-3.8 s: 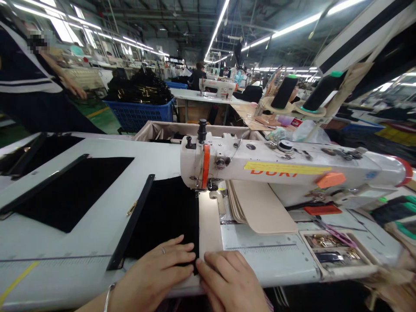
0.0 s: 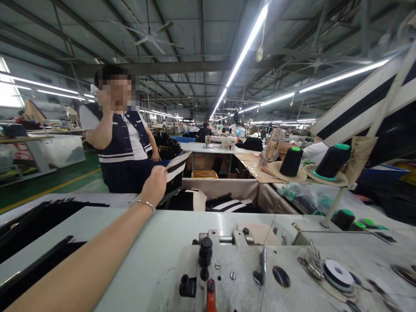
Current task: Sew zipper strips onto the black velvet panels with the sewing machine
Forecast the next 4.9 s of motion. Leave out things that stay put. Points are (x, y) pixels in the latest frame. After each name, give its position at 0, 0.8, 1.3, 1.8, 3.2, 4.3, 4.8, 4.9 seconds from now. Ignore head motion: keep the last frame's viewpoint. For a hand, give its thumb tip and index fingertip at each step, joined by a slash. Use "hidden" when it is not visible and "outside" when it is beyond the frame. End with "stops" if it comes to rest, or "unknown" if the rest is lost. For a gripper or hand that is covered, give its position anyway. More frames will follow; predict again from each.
black velvet panel with zipper strip: (42, 273) (42, 273) (42, 273) (42, 273) (16, 298) outside outside outside
left hand: (166, 176)/(169, 173) outside outside outside outside outside outside outside

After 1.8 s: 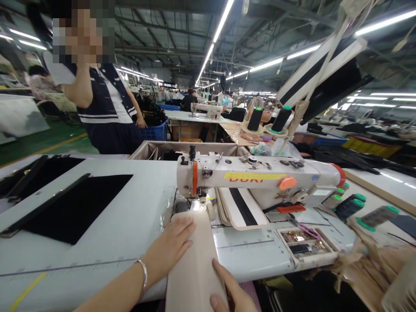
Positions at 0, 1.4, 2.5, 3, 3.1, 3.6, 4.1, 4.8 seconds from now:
black velvet panel with zipper strip: (72, 206) (65, 207) (112, 254) (160, 272) (162, 273) (163, 273) (162, 274) (152, 259)
beige backing panel: (194, 264) (186, 248) (190, 260) (204, 261) (205, 262) (205, 263) (203, 262) (203, 248)
left hand: (190, 241)/(197, 225) (101, 206)/(103, 209) (159, 207)/(158, 212) (185, 208)/(185, 210) (186, 207)/(186, 208) (185, 214)/(191, 210) (184, 216)/(191, 210) outside/(189, 304)
right hand: (214, 286)/(217, 259) (195, 227)/(189, 214) (193, 224)/(188, 211) (193, 222)/(189, 209) (191, 224)/(189, 208) (190, 226)/(189, 210) (192, 224)/(189, 210) outside/(192, 288)

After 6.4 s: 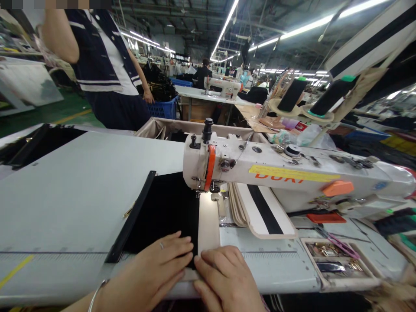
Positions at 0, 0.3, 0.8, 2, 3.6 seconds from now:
black velvet panel with zipper strip: (162, 215) (163, 212) (167, 191) (169, 167) hidden
beige backing panel: (209, 225) (209, 223) (208, 209) (209, 197) hidden
left hand: (180, 260)/(197, 254) (177, 267)/(194, 270) (182, 235)/(195, 236) (188, 196)/(196, 200) (181, 181)/(186, 174)
right hand: (198, 279)/(195, 261) (206, 275)/(196, 262) (204, 245)/(196, 231) (200, 214)/(198, 201) (206, 228)/(196, 220)

